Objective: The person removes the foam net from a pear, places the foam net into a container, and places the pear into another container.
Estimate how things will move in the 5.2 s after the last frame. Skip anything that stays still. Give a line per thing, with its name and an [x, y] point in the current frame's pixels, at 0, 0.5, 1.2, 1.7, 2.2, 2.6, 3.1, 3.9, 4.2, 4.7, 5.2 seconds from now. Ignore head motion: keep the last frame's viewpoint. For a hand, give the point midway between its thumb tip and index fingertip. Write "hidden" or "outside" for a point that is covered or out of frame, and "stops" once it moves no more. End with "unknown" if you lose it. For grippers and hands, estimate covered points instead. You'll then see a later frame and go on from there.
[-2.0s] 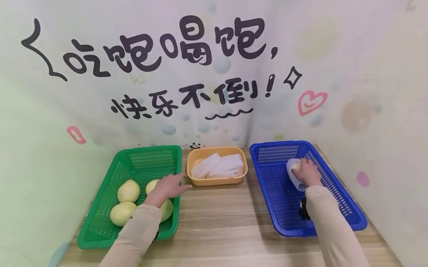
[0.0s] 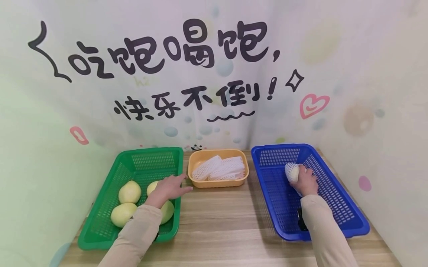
pale yellow pear: [294, 174] [294, 169] [291, 159] [279, 153] [249, 162] [236, 170] [223, 180] [216, 193] [216, 197] [216, 201] [216, 203]
white foam net sleeve: [292, 174] [292, 169] [287, 159] [276, 153] [246, 160] [233, 168] [221, 179] [214, 193] [214, 197] [214, 200] [214, 202]
right hand: [295, 174] [294, 167] [290, 157] [278, 153] [250, 162] [237, 169] [225, 181] [218, 194] [218, 197] [218, 200] [218, 203]

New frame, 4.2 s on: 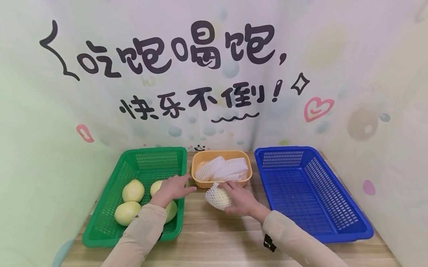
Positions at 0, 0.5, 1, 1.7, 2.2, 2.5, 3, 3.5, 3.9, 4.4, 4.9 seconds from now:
white foam net sleeve: [218, 197] [218, 201] [217, 203] [222, 203] [225, 204] [225, 203] [225, 203] [223, 202] [224, 202] [224, 203] [227, 205]
left hand: [193, 183] [193, 183] [194, 182] [223, 192] [222, 201] [224, 200] [223, 199] [220, 200] [222, 198] [214, 200] [221, 201]
right hand: [221, 198] [221, 201] [221, 203] [225, 200] [228, 201] [227, 201] [227, 201] [226, 201] [228, 201] stops

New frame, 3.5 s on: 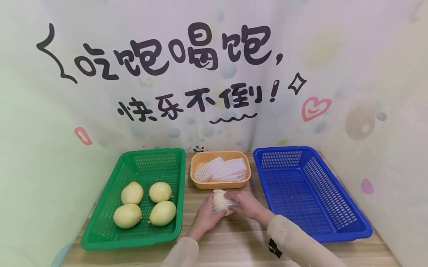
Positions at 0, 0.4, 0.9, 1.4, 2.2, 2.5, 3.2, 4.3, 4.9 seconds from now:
pale yellow pear: [221, 202] [222, 203] [222, 204] [222, 204] [221, 204] [221, 204] [220, 203] [188, 178] [163, 160]
white foam net sleeve: [222, 202] [223, 203] [223, 204] [226, 206] [226, 204] [228, 206] [232, 204] [234, 158] [226, 139]
left hand: [219, 201] [221, 199] [213, 201] [220, 202] [220, 201] [221, 202] [223, 203] [190, 175] [163, 158]
right hand: [225, 202] [227, 201] [229, 200] [229, 200] [227, 199] [230, 199] [238, 197] [243, 156] [236, 142]

